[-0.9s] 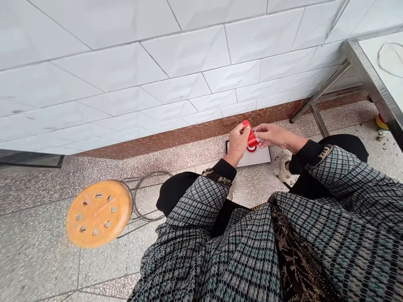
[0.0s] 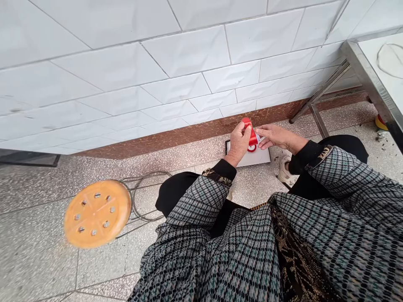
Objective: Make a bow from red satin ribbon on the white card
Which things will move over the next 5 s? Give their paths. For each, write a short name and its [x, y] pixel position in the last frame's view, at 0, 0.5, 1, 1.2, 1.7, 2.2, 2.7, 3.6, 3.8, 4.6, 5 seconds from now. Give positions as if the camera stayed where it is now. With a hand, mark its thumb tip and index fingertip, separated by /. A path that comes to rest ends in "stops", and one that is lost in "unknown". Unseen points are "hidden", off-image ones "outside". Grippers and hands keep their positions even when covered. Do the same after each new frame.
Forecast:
right hand: [253, 130]/[255, 133] [254, 137]/[255, 132] [254, 140]/[253, 132] [252, 131]/[254, 132] [253, 135]/[256, 134] [254, 139]/[254, 131] [253, 136]/[253, 132] [253, 131]/[254, 133] [253, 133]/[254, 132] [256, 141]/[251, 130] [252, 131]/[255, 131]

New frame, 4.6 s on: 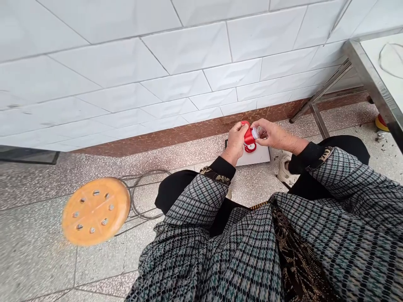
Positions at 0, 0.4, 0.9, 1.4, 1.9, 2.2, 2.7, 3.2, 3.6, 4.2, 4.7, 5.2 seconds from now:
left hand: [248, 124]/[248, 125] [249, 124]/[248, 130] [249, 124]/[248, 127] [246, 125]/[246, 128] [247, 126]/[243, 135] [247, 125]/[248, 128] [245, 124]/[246, 126] [248, 126]/[247, 132] [247, 125]/[247, 128] stops
right hand: [256, 141]/[251, 129] [252, 130]/[255, 130] [254, 139]/[254, 130] [255, 142]/[251, 131] [252, 134]/[253, 133] [253, 140]/[252, 132] [253, 140]/[250, 128] [252, 134]/[253, 133] [253, 140]/[251, 132] [251, 136]/[252, 129] [249, 137]/[252, 135] [253, 142]/[250, 133]

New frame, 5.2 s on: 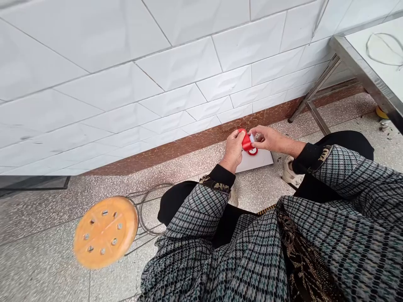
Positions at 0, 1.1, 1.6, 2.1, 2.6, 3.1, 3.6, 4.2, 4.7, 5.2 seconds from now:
right hand: [252, 145]/[249, 136] [253, 143]/[251, 136] [252, 144]/[249, 133] [251, 137]/[252, 137] [253, 145]/[251, 135] [249, 135]/[252, 136] [252, 141]/[253, 134] [253, 146]/[249, 134] [250, 140]/[253, 138] [253, 144]/[252, 136]

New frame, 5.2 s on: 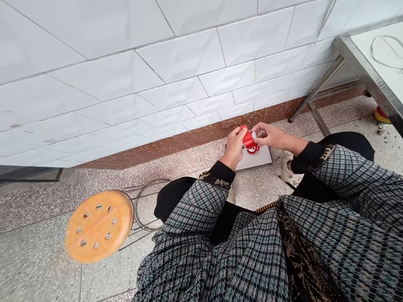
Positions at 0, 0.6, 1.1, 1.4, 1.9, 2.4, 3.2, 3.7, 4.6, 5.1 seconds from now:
red satin ribbon: [248, 139] [250, 137] [248, 138] [247, 138] [259, 157] [265, 179] [253, 144] [241, 124] [245, 125] [242, 130]
small whitish translucent ribbon holder: [254, 136] [256, 138] [254, 135] [254, 135] [267, 158] [273, 175] [260, 146] [248, 123] [250, 127] [248, 126]
left hand: [247, 128]/[247, 129] [246, 127]/[247, 134] [246, 126]/[246, 130] [247, 127]/[248, 128] [256, 149]/[258, 154] [263, 166]/[263, 168] [251, 136]/[252, 141] [241, 114]/[240, 119] [243, 118]/[243, 122] [243, 118]/[240, 122]
right hand: [254, 142]/[253, 134] [251, 135]/[254, 135] [253, 142]/[253, 133] [257, 144]/[252, 133] [261, 156]/[263, 156] [269, 176]/[270, 171] [257, 143]/[258, 141] [244, 124]/[246, 120] [246, 125]/[248, 124] [247, 132]/[246, 125]

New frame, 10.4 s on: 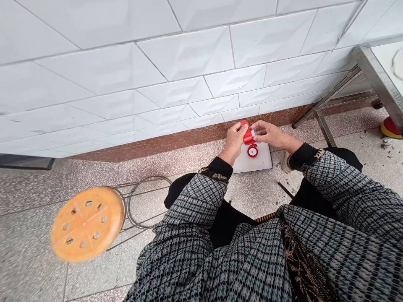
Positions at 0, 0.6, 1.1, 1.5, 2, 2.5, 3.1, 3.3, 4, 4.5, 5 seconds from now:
left hand: [248, 124]/[247, 128] [247, 123]/[249, 126] [247, 123]/[248, 129] [248, 122]/[247, 128] [246, 122]/[247, 126] [246, 124]/[248, 128] [246, 121]/[245, 126] [247, 124]/[248, 128] [254, 125]/[248, 129] [254, 129]/[242, 133] [250, 130]/[248, 126]
right hand: [252, 139]/[252, 131] [251, 132]/[252, 130] [253, 133]/[253, 131] [253, 137]/[250, 131] [253, 132]/[251, 126] [252, 135]/[252, 131] [252, 137]/[251, 127] [251, 129]/[252, 130] [251, 135]/[253, 134] stops

